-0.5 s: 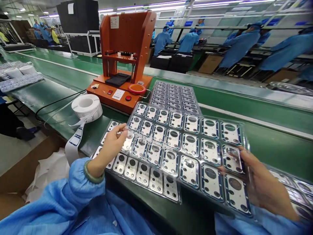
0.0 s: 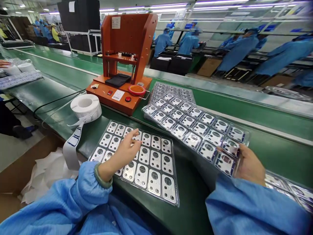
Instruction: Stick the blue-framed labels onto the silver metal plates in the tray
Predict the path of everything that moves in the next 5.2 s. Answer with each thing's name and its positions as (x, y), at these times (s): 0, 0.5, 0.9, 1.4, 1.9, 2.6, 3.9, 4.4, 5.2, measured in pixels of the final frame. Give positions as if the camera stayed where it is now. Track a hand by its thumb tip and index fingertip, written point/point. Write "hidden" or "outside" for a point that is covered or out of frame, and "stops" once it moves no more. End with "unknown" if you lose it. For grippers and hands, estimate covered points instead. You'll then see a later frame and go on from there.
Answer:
clear tray of blue-labelled plates: (196, 127) (182, 106) (179, 104) (174, 101) stops
white backing paper strip: hidden hidden hidden hidden hidden hidden (80, 131) (80, 125) (80, 124)
left hand: (141, 142)/(139, 131) (134, 164)/(139, 165) (135, 169)/(140, 169) (136, 172)/(141, 172) (135, 174)/(140, 173) (70, 153)/(67, 149) (69, 146)/(70, 145) (76, 131)/(73, 124) (70, 126)/(72, 127)
right hand: (240, 142)/(222, 139) (197, 124)/(185, 131) (179, 125)/(180, 117) (166, 115)/(166, 110) (149, 130)/(149, 122) (138, 145)/(134, 138) (139, 146)/(135, 141) (112, 127)/(110, 123) (81, 116)/(86, 113)

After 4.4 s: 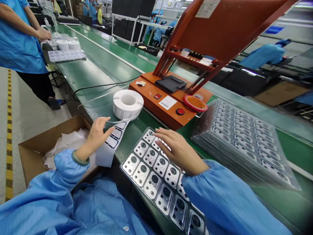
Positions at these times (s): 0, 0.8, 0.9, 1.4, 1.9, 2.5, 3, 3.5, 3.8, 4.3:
white roll of labels: (128, 104) (126, 105) (125, 105) (122, 103) (120, 104) stops
white backing paper strip: (115, 122) (114, 119) (112, 119) (102, 115) (95, 112) (89, 112) (96, 126) (114, 129) (116, 124) (118, 124)
left hand: (112, 128)/(111, 120) (106, 119)/(107, 120) (103, 119)/(104, 120) (85, 114)/(86, 115) (73, 109)/(73, 108) (121, 120)/(116, 113) (128, 122)/(128, 121) (133, 108)/(132, 104) (128, 94)/(129, 87) (116, 89)/(117, 85)
right hand: (157, 141)/(153, 135) (120, 113)/(124, 110) (120, 113)/(124, 110) (121, 114)/(123, 105) (129, 115)/(126, 101) (138, 117)/(135, 108) (135, 115)/(131, 110) (136, 109)/(137, 111) (145, 100)/(140, 101) (146, 99)/(142, 99)

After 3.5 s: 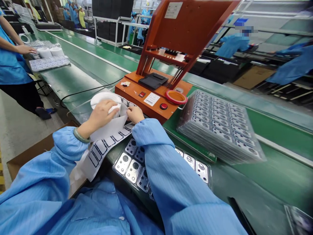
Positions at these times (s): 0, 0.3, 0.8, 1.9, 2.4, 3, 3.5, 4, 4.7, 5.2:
white backing paper strip: (105, 131) (108, 126) (109, 124) (96, 126) (93, 122) (95, 124) (97, 125) (99, 124) (120, 83) (72, 153)
left hand: (119, 109)/(118, 105) (114, 95)/(115, 89) (102, 92)/(103, 88) (100, 93)/(102, 92) (98, 93)/(99, 94) (102, 94)/(104, 95) (103, 94)/(105, 95) (101, 94)/(102, 94) (124, 113)/(107, 79) (71, 116)/(40, 94)
right hand: (123, 109)/(125, 110) (130, 99)/(126, 101) (131, 99)/(128, 99) (102, 92)/(102, 89) (99, 92)/(101, 94) (110, 87)/(111, 88) (111, 92)/(114, 94) (120, 84)/(121, 86) (133, 57)/(124, 63) (148, 126)/(145, 118)

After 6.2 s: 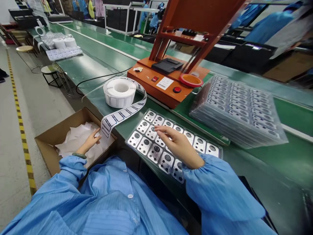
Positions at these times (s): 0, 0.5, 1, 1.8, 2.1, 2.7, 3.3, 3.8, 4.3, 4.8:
clear tray of plain silver plates: (169, 146) (169, 146) (169, 146) (169, 146) (169, 146) (169, 146) (173, 149) (173, 156) stops
blue-framed label: (106, 129) (108, 139) (113, 138) (151, 139) (152, 144) (166, 142) (150, 124) (152, 123) (153, 118) (155, 118)
left hand: (103, 135)/(101, 130) (101, 139)/(101, 139) (107, 144)/(107, 145) unknown
right hand: (158, 132)/(154, 130) (132, 145)/(126, 143) (109, 147)/(113, 147) (160, 138)/(157, 144) (163, 141)/(160, 150) (176, 147)/(170, 152) (155, 159)/(161, 145) (161, 171)/(165, 153) (180, 134)/(176, 130) (159, 119)/(158, 123)

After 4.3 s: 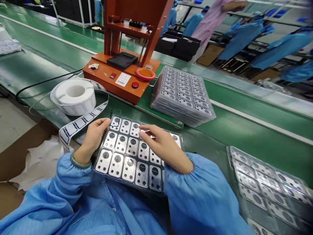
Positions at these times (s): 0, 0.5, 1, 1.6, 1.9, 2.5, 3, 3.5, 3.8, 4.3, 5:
right hand: (140, 133)/(137, 129) (120, 120)/(121, 123) (120, 123)/(122, 126) (120, 126)/(121, 130) stops

